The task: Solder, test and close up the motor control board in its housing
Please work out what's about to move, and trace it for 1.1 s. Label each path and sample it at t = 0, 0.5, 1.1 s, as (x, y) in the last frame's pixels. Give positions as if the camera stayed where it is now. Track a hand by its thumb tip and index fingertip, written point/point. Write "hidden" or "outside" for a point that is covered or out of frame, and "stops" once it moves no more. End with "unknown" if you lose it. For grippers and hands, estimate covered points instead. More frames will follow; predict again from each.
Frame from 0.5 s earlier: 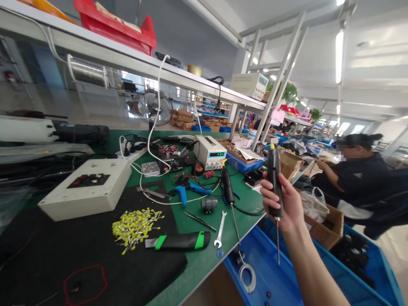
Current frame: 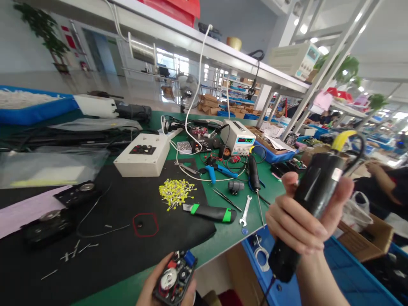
black electric screwdriver with yellow top: (308, 212) (243, 250) (219, 244)
right hand: (350, 180)/(297, 177) (279, 183)/(273, 193) (240, 192)/(241, 206)

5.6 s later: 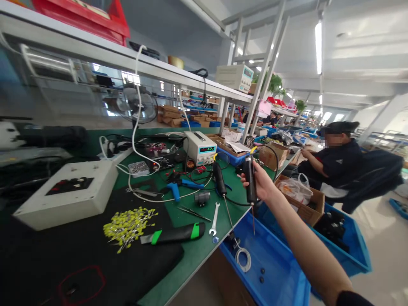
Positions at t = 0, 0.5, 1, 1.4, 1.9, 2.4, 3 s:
black electric screwdriver with yellow top: (251, 180) (240, 186) (230, 192) stops

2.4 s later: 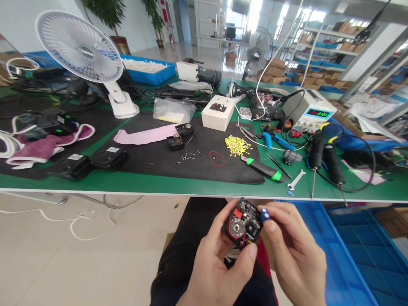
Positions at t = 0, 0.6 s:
left hand: (255, 241)/(238, 205) (254, 253)/(232, 210)
right hand: (267, 225)/(262, 214) (262, 231)/(261, 219)

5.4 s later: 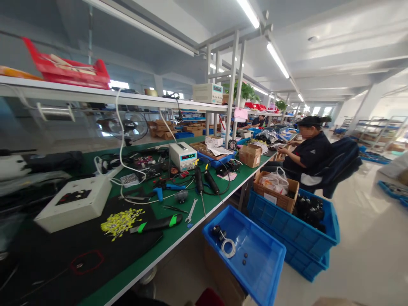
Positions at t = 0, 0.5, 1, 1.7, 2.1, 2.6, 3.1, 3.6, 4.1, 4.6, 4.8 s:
thin red gasket ring: (87, 262) (87, 262) (87, 262) (87, 262) (87, 262) (87, 262) (87, 262) (79, 270) (32, 299) outside outside

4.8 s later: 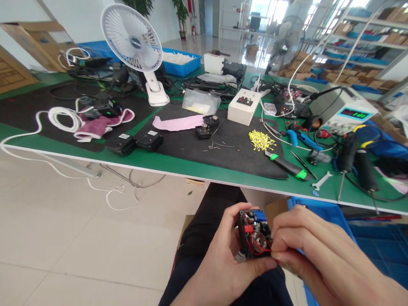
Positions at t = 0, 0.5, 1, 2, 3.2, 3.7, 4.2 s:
black motor control board housing with white cable: (256, 233) (260, 238) (263, 238) (261, 240) (266, 238) (271, 241) (266, 238)
thin red gasket ring: (261, 245) (269, 225) (272, 210) (277, 226) (272, 249) (279, 210) (272, 249)
left hand: (278, 270)/(252, 211) (284, 276)/(255, 209) (285, 273)/(259, 210) (261, 250)/(253, 216) (267, 261)/(259, 212) (279, 267)/(262, 214) (281, 264)/(259, 214)
right hand: (281, 252)/(273, 251) (286, 226)/(285, 233) (292, 216)/(291, 219) (300, 237)/(297, 240) (301, 259)/(284, 254) (298, 222)/(295, 221) (303, 271)/(283, 263)

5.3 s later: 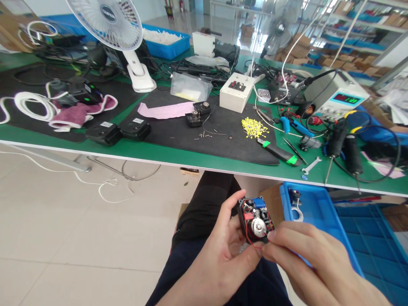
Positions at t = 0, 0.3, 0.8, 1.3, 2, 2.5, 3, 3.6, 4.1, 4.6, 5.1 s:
black motor control board housing with white cable: (256, 220) (255, 219) (254, 220) (251, 216) (254, 224) (261, 239) (263, 257) (264, 266) (268, 272) (269, 274) (269, 263)
thin red gasket ring: (255, 227) (254, 224) (254, 222) (253, 217) (254, 223) (264, 238) (265, 254) (265, 265) (269, 272) (270, 273) (270, 263)
left hand: (265, 244)/(246, 194) (261, 247)/(244, 194) (248, 232)/(240, 193) (252, 233)/(238, 194) (252, 239)/(245, 196) (247, 230)/(253, 205) (252, 235)/(260, 221) (251, 237)/(259, 237) (256, 243)/(264, 243) (259, 246)/(266, 245) (253, 242)/(261, 229)
right hand: (293, 259)/(264, 249) (296, 255)/(267, 247) (291, 253)/(270, 248) (266, 240)/(268, 225) (269, 230)/(270, 229) (275, 223)/(273, 220) (268, 230)/(271, 236) (276, 244)/(275, 244) (284, 253)/(279, 255) (286, 251)/(285, 256) (286, 252)/(272, 237)

